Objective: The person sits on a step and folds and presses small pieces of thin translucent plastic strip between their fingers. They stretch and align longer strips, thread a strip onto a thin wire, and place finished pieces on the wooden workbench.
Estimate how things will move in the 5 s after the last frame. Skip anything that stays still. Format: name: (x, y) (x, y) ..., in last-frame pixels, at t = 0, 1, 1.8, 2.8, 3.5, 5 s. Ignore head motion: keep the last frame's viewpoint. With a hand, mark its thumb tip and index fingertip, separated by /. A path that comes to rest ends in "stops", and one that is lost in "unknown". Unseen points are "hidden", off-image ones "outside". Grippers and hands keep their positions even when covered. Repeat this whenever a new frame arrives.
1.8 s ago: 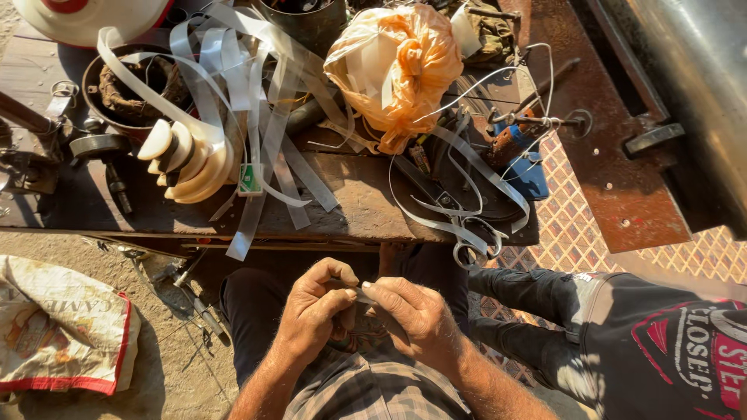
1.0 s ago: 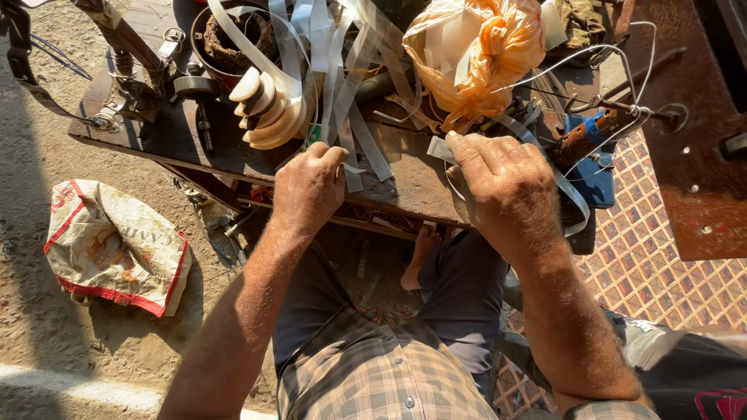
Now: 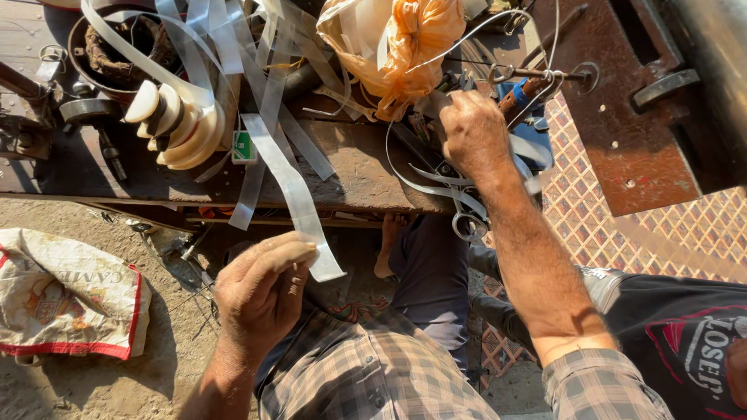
translucent plastic strip: (514, 157) (470, 139) stops
translucent plastic strip: (292, 190) (382, 259) (338, 242) (347, 263) (355, 292) (352, 298)
left hand: (308, 252)/(305, 248) (328, 269)/(331, 246) (282, 212)/(275, 197) (336, 261)/(331, 240) (340, 286)/(343, 269) (346, 290)/(342, 278)
right hand: (455, 127)/(452, 118) (371, 223)/(348, 247) (368, 275)/(350, 277) (360, 260)/(349, 240) (362, 277)/(356, 259) (358, 284)/(353, 271)

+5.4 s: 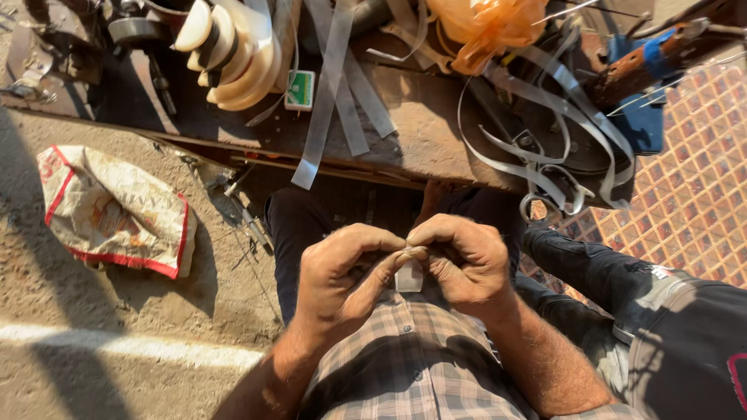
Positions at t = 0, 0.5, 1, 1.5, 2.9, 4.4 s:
translucent plastic strip: (409, 275) (405, 260) (389, 264) (385, 305) (347, 272) (134, 263)
left hand: (404, 257)/(401, 244) (415, 262)/(406, 252) (384, 252)/(388, 252) (382, 273)/(385, 268) (314, 224)/(319, 215) unknown
right hand: (416, 252)/(414, 242) (419, 248)/(417, 245) (434, 245)/(423, 227) (399, 280)/(389, 273) (367, 260)/(362, 260) (33, 246)/(54, 248)

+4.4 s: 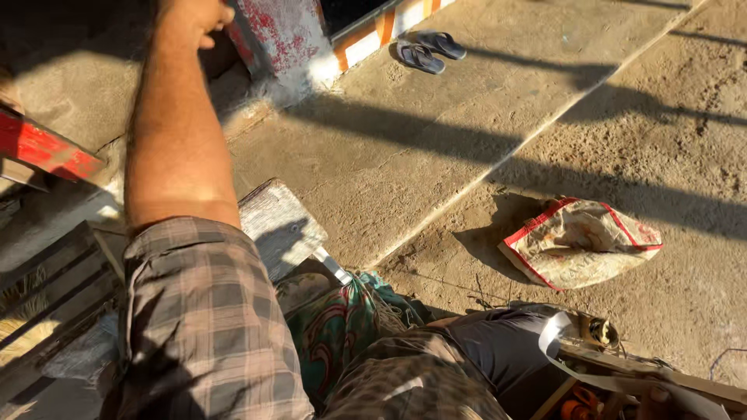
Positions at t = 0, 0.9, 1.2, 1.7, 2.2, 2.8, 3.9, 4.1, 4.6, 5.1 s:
translucent plastic strip: (607, 379) outside outside outside outside outside outside outside outside outside
right hand: (676, 359)/(661, 358) (644, 419)/(625, 410) outside outside outside outside outside outside outside outside

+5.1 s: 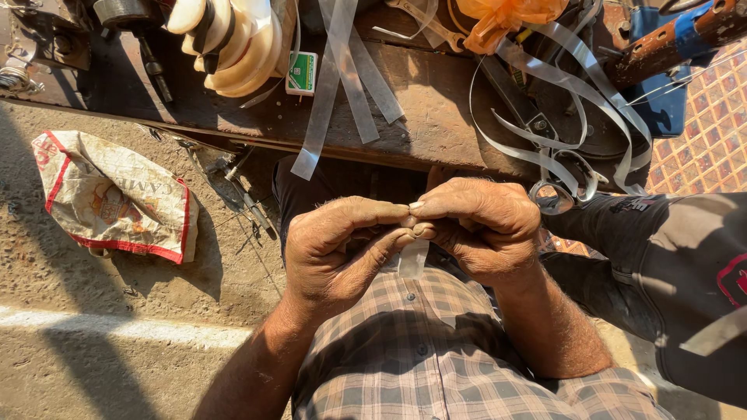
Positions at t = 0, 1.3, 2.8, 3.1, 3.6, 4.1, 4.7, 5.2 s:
translucent plastic strip: (412, 257) (426, 231) (433, 267) (395, 218) (349, 199) (260, 186) (312, 182) (554, 68)
left hand: (405, 238)/(404, 213) (380, 227)/(370, 217) (414, 243)/(401, 240) (386, 226)/(370, 223) (344, 163)/(345, 150) (111, 154)/(115, 151) (150, 178)/(155, 186) (356, 151)/(347, 118)
right hand: (420, 230)/(423, 207) (421, 204)/(421, 195) (414, 241)/(418, 227) (420, 225)/(420, 217) (395, 250)/(384, 212) (409, 245)/(397, 240) (465, 211)/(457, 200) (646, 164)/(649, 159)

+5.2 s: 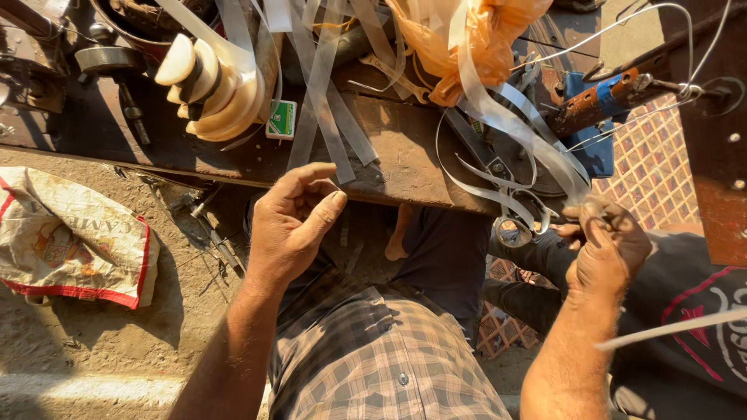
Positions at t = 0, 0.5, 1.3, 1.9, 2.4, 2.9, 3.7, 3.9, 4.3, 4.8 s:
translucent plastic strip: (508, 123) (505, 146) (479, 192) stops
translucent plastic strip: (317, 87) (317, 87) (308, 101) (409, 213) (375, 276) (361, 254) (383, 300) (385, 295) (380, 293) (383, 304)
left hand: (335, 195)/(327, 164) (265, 207)/(252, 190) (295, 216)/(290, 203) (381, 299)/(382, 289) (346, 243)/(337, 206) (354, 241)/(353, 223) (373, 278)/(373, 262) (377, 279)/(373, 260) (375, 284)/(372, 265) (371, 289)/(369, 281)
right hand: (590, 203)/(592, 199) (587, 193)/(593, 191) (431, 232)/(433, 223) (398, 193)/(376, 190) (376, 226)/(357, 252) (376, 252)/(364, 234) (387, 271)/(383, 255) (386, 273)/(384, 256) (384, 276)/(384, 260) (380, 282)/(378, 272)

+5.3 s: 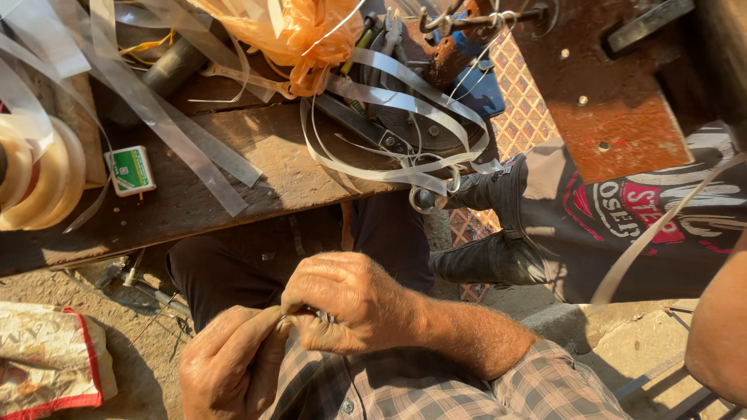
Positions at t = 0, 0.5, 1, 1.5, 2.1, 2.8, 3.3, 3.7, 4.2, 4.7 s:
translucent plastic strip: (298, 315) (260, 338) (276, 376) (289, 326) (252, 285) (272, 291) (228, 303) (226, 296) (284, 277) (252, 300)
left hand: (287, 318)/(280, 306) (253, 327)/(242, 324) (281, 342)/(279, 333) (288, 326)/(284, 321) (229, 293)/(234, 276) (209, 310)/(211, 300) (70, 374)/(73, 361) (63, 383)/(63, 376) (304, 303)/(283, 292) (172, 284)/(162, 276)
right hand: (294, 323)/(296, 308) (288, 293)/(287, 287) (295, 356)/(282, 346) (290, 334)/(290, 314) (305, 284)/(290, 249) (317, 289)/(299, 269) (364, 253)/(349, 234) (363, 236)/(360, 180) (318, 268)/(310, 215) (303, 314)/(279, 285)

